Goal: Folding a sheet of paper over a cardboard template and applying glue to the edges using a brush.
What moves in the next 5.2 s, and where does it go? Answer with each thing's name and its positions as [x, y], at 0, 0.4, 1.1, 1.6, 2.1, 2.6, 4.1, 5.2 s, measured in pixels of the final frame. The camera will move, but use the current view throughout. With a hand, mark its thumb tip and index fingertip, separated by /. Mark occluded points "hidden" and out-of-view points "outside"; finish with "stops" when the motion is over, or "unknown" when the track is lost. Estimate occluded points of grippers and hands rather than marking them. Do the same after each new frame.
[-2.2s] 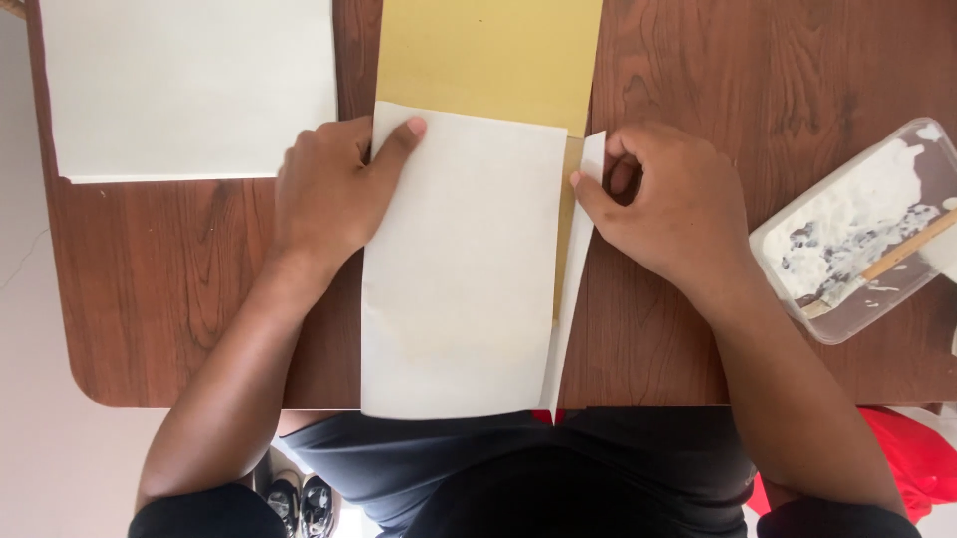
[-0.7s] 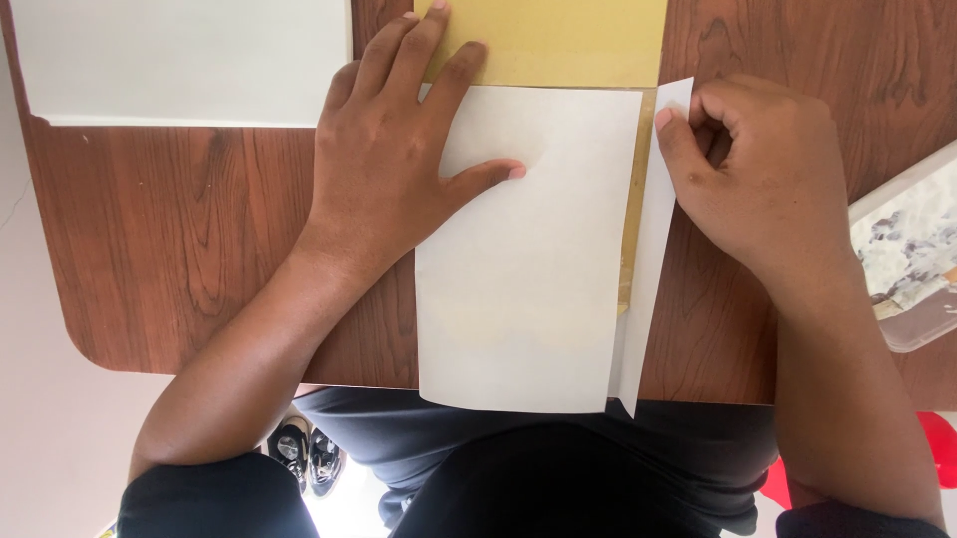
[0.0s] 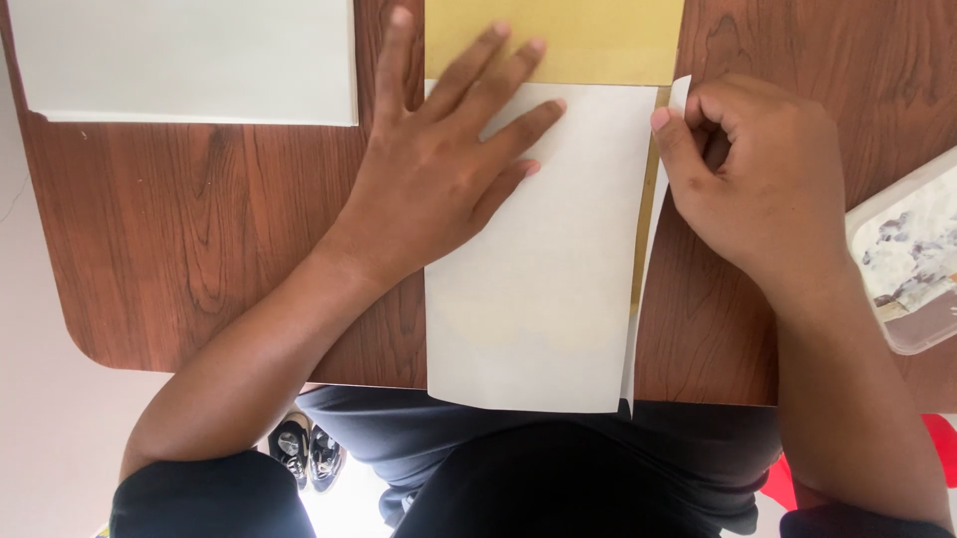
left hand: [543, 150]/[554, 110] [539, 154]/[555, 97] [571, 201]/[564, 99] [567, 311]/[564, 83] [576, 319]/[573, 86] [597, 299]/[603, 106] [591, 331]/[616, 109] [605, 319]/[620, 112]
right hand: [667, 114]/[704, 162] [651, 131]/[673, 158] [671, 106]/[673, 141] [580, 407]/[651, 334] [624, 373]/[659, 324] [627, 359]/[634, 322] [601, 376]/[597, 336] [724, 326]/[689, 308]

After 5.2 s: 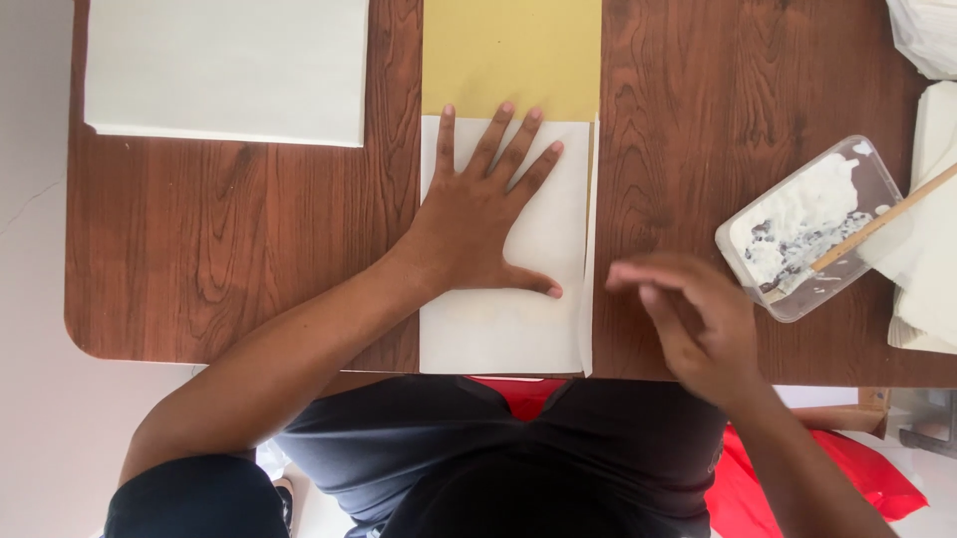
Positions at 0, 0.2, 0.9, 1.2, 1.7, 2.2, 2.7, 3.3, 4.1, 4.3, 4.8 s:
left hand: [562, 301]/[562, 142] [561, 303]/[561, 140] [571, 243]/[547, 120] [563, 200]/[554, 119] [572, 206]/[567, 120] [579, 209]/[570, 124] [582, 210]/[569, 122] [568, 189]/[581, 129] [568, 193]/[561, 128] stops
right hand: [646, 284]/[620, 271] [594, 246]/[611, 169] [563, 216]/[576, 180] [581, 199]/[585, 172] [612, 198]/[626, 219] [621, 203]/[642, 232] [608, 192]/[628, 223] [585, 195]/[598, 212] [589, 196]/[592, 148] stops

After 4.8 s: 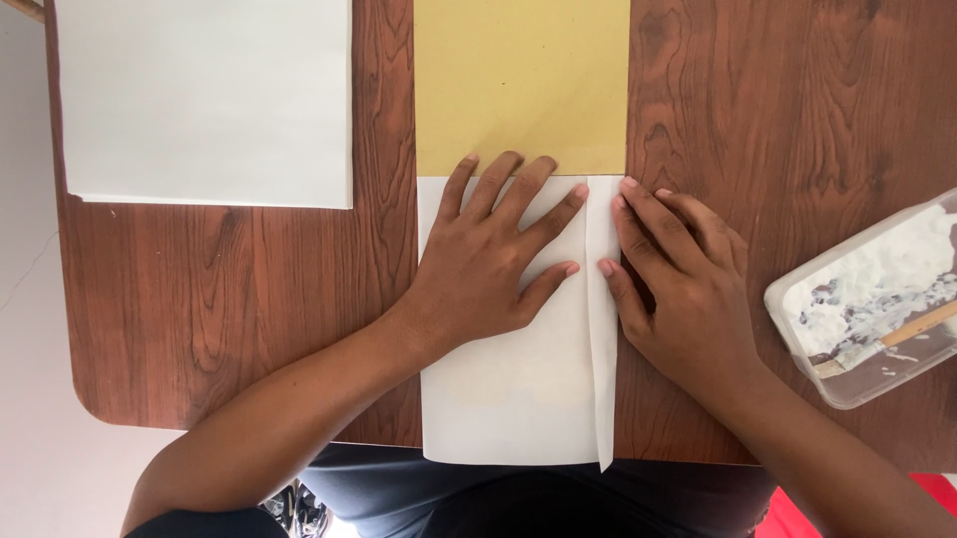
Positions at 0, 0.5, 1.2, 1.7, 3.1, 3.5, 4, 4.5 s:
left hand: [580, 261]/[582, 191] [577, 265]/[568, 192] [577, 267]/[573, 202] [603, 328]/[603, 211] [587, 392]/[593, 203] [582, 390]/[591, 202] [586, 290]/[596, 211] [605, 320]/[593, 210]
right hand: [608, 257]/[614, 207] [604, 254]/[617, 203] [595, 246]/[612, 200] [613, 242]/[621, 207] [594, 456]/[627, 431] [607, 423]/[616, 446] [592, 443]/[586, 462] [676, 442]/[635, 416]

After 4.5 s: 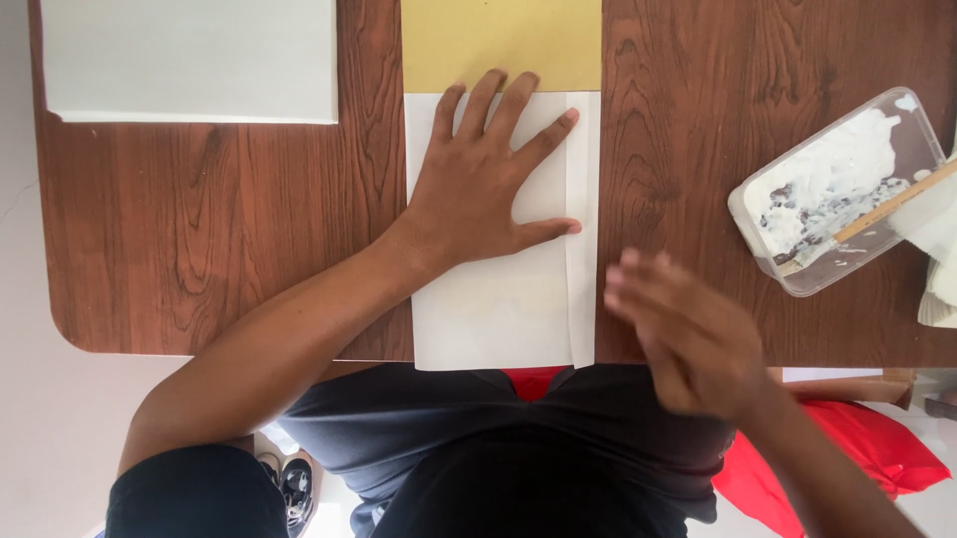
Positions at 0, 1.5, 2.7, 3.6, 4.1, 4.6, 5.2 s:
left hand: [583, 224]/[571, 114] [568, 266]/[566, 111] [560, 171]/[558, 100] [545, 166]/[571, 109] [590, 261]/[578, 110] [594, 220]/[578, 110] [571, 188]/[566, 105]
right hand: [651, 318]/[613, 296] [586, 346]/[558, 294] [611, 206]/[597, 145] [592, 388]/[568, 322] [570, 383]/[587, 334] [559, 353]/[588, 310] [580, 317]/[593, 303]

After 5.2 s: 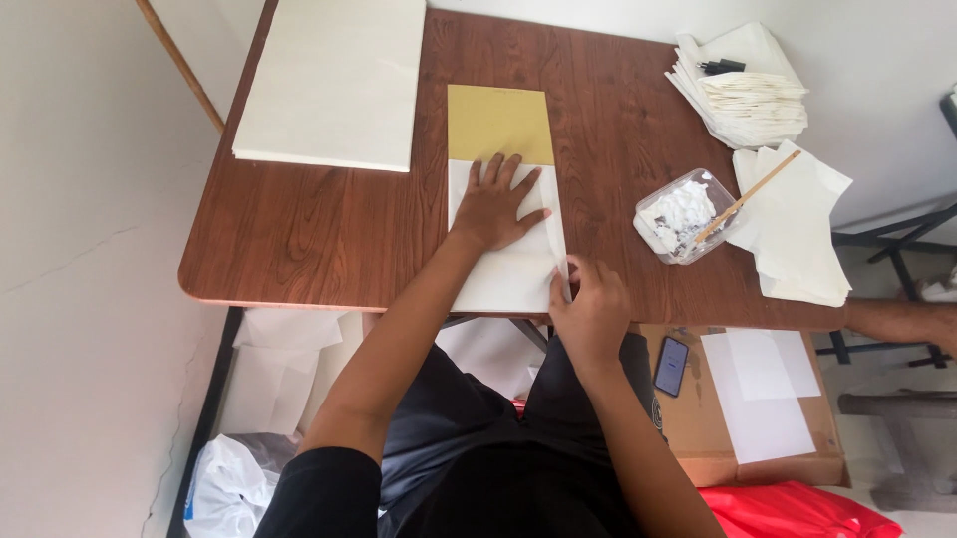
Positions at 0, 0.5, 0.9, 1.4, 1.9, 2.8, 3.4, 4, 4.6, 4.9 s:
folded white paper sheet: [507, 238] [509, 234] [507, 238] [517, 226] [524, 223] [518, 224] [519, 222] [520, 221] stops
long wooden glue brush: [740, 202] [740, 202] [740, 202] [737, 201] [789, 195] [786, 184] [780, 185] [803, 195] [778, 183] [795, 186]
right hand: [561, 276]/[568, 262] [579, 271]/[588, 274] [643, 262]/[654, 267] [733, 184]/[741, 208] [799, 186]/[799, 185] [801, 165]/[793, 180] [791, 166]/[792, 181] [826, 174]/[820, 187] [785, 166]/[776, 180] [814, 166]/[805, 178]

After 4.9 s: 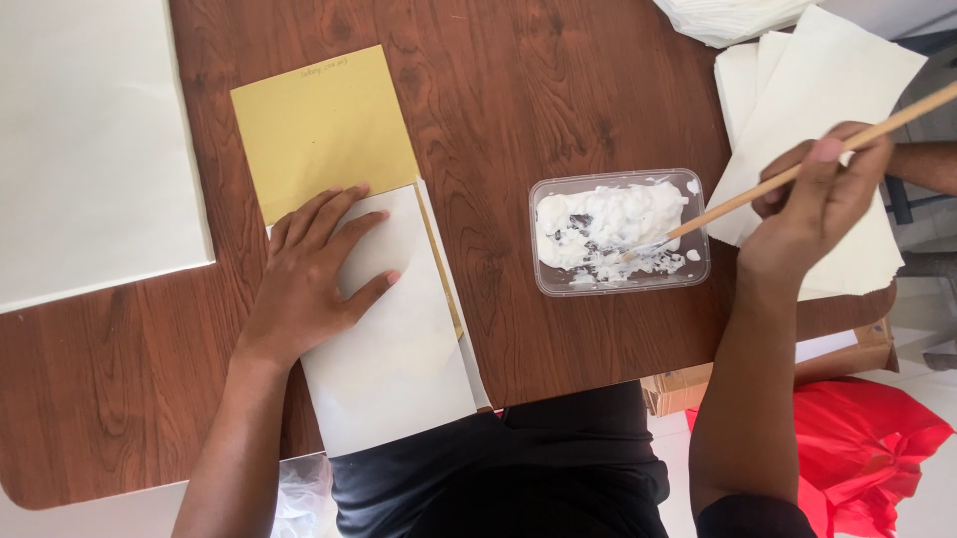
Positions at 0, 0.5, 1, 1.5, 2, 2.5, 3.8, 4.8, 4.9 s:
long wooden glue brush: [800, 169] [769, 151] [785, 155] [774, 174] [758, 164] [766, 157] [788, 172] [430, 302] [430, 298]
clear plastic glue tub: [619, 232] [611, 242] [604, 242] [601, 243] [597, 241] stops
left hand: [394, 274]/[384, 220] [395, 274]/[385, 220] [395, 274]/[385, 221] [390, 277]/[379, 226] [388, 279]/[379, 226] [392, 276]/[381, 225] [388, 290]/[385, 223] [402, 290]/[383, 211] [405, 291]/[381, 209]
right hand: [836, 137]/[821, 150] [753, 145]/[749, 161] [768, 146]/[764, 160] [760, 147]/[761, 169] [717, 167]/[699, 187] [710, 176]/[692, 199] [803, 152]/[755, 182] [412, 256]/[429, 244] [411, 258]/[430, 244]

